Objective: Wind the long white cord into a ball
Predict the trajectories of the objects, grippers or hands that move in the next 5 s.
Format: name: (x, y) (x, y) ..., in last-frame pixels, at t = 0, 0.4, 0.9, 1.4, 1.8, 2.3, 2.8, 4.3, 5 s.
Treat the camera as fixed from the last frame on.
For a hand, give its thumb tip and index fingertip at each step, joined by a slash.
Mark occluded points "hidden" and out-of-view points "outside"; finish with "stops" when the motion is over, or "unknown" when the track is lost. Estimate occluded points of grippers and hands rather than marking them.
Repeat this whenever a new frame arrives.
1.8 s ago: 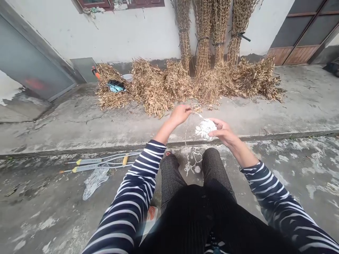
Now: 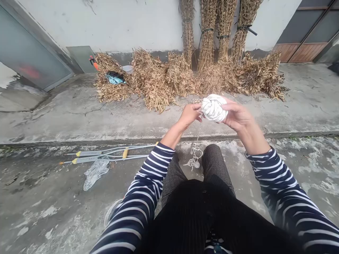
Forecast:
ball of white cord: (215, 108) (216, 101) (217, 90) (213, 55) (208, 49) (210, 62) (217, 98) (208, 78) (207, 87)
left hand: (206, 112)/(206, 112) (206, 110)/(205, 112) (203, 110)/(201, 115) (201, 94)/(200, 103) (203, 110)/(205, 116) (203, 109)/(202, 100) (200, 91)/(202, 94) (200, 109)/(201, 108) (203, 124)/(200, 131)
right hand: (218, 107)/(207, 97) (220, 101)/(209, 90) (221, 89)/(208, 78) (212, 55)/(207, 34) (210, 44)/(201, 26) (211, 60)/(203, 47) (222, 100)/(209, 86) (213, 76)/(207, 69) (213, 92)/(205, 76)

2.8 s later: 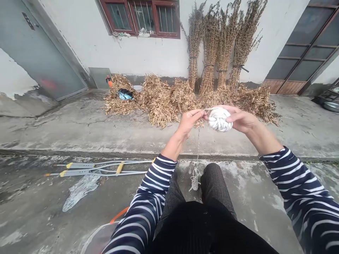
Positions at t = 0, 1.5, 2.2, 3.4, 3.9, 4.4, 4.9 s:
ball of white cord: (220, 119) (212, 103) (212, 110) (214, 111) (213, 111) (219, 98) (235, 75)
left hand: (206, 113)/(207, 115) (205, 128)/(206, 127) (207, 141)/(203, 147) (208, 135)/(207, 130) (210, 126)/(209, 128) (208, 139)/(207, 141) (193, 163)/(192, 165)
right hand: (225, 122)/(214, 110) (218, 103)/(212, 97) (217, 115)/(211, 102) (213, 119)/(216, 103) (211, 117)/(214, 101) (216, 105)/(221, 88) (228, 83)/(239, 68)

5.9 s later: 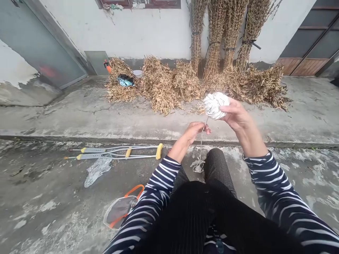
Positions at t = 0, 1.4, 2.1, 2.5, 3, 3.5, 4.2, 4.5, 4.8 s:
ball of white cord: (217, 105) (221, 105) (231, 90) (296, 35) (283, 37) (259, 44) (256, 50) (247, 64) (243, 61)
left hand: (207, 127)/(207, 130) (216, 123)/(216, 127) (211, 140)/(210, 142) (197, 138)/(194, 143) (206, 129)/(204, 133) (205, 131)/(208, 134) (214, 128)/(218, 130) (200, 142)/(202, 144) (211, 141)/(211, 141)
right hand: (218, 109)/(215, 98) (221, 110)/(220, 97) (231, 96)/(235, 82) unknown

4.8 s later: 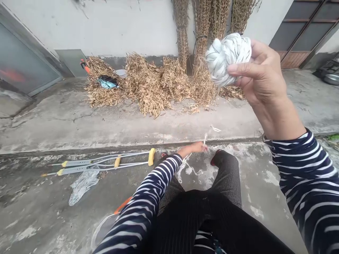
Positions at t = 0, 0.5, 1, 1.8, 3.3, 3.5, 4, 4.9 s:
ball of white cord: (228, 59) (207, 88) (211, 80) (220, 64) (199, 80) (201, 76) (253, 31) (207, 105)
left hand: (203, 143)/(203, 144) (199, 105)/(204, 106) (206, 113)/(208, 118) (199, 128)/(200, 131) (201, 116)/(202, 111) (203, 120)/(205, 124) (194, 157)/(194, 161) (204, 116)/(205, 114)
right hand: (226, 71)/(232, 45) (205, 94)/(206, 78) (211, 85)/(211, 72) (218, 71)/(218, 59) (190, 95)/(194, 71) (194, 86)/(201, 66) unknown

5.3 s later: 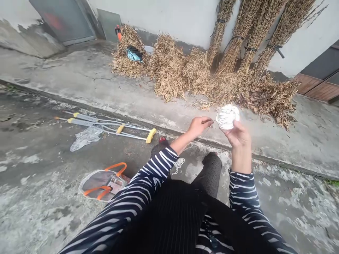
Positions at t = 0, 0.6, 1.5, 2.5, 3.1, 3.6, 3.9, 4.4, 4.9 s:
ball of white cord: (228, 116) (220, 128) (210, 127) (201, 134) (199, 140) (232, 117) (264, 105) (247, 118) (221, 124)
left hand: (213, 123)/(212, 124) (199, 140)/(200, 143) (197, 146)/(200, 144) (196, 128)/(196, 133) (197, 127)/(197, 133) (185, 145)/(185, 150) (184, 146)/(184, 150) (187, 130)/(188, 131) (213, 140)/(212, 141)
right hand: (230, 120)/(227, 108) (219, 132)/(218, 117) (203, 134)/(214, 120) (196, 140)/(201, 127) (192, 147)/(196, 132) (229, 122)/(232, 108) (253, 111)/(267, 93) (242, 126)/(247, 108) (216, 129)/(223, 115)

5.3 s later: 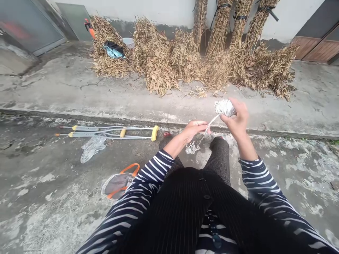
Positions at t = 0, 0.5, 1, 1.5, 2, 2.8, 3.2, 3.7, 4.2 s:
ball of white cord: (225, 108) (221, 105) (219, 106) (217, 104) (217, 105) (221, 108) (211, 124) (215, 128) (216, 131)
left hand: (211, 127)/(210, 129) (208, 136)/(207, 138) (202, 128)/(203, 127) (205, 128)/(206, 130) (210, 130)/(211, 129) (200, 121)/(197, 127) (196, 85)/(201, 82) (200, 114)/(202, 113) (208, 120)/(207, 124)
right hand: (221, 113)/(226, 99) (218, 112)/(221, 96) (217, 112)/(217, 95) (215, 111)/(217, 93) (216, 111)/(216, 95) (222, 113)/(220, 100) (211, 130)/(209, 116) (216, 134)/(215, 112) (218, 138)/(215, 123)

